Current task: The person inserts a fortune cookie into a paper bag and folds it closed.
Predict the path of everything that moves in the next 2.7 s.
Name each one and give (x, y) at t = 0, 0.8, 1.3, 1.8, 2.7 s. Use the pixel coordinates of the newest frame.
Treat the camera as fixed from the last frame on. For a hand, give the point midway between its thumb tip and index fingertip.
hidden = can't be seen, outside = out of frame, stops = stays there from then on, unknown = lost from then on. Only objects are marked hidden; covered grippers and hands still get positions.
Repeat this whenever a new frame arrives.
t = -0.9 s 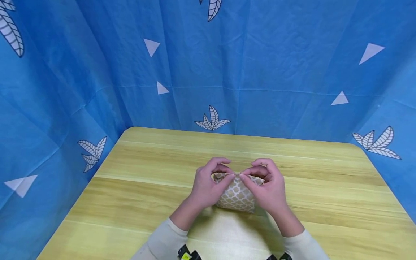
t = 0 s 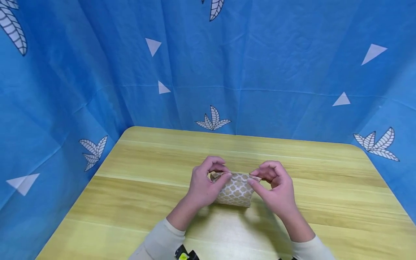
left hand: (230, 169) (237, 167) (221, 165) (216, 164) (226, 177)

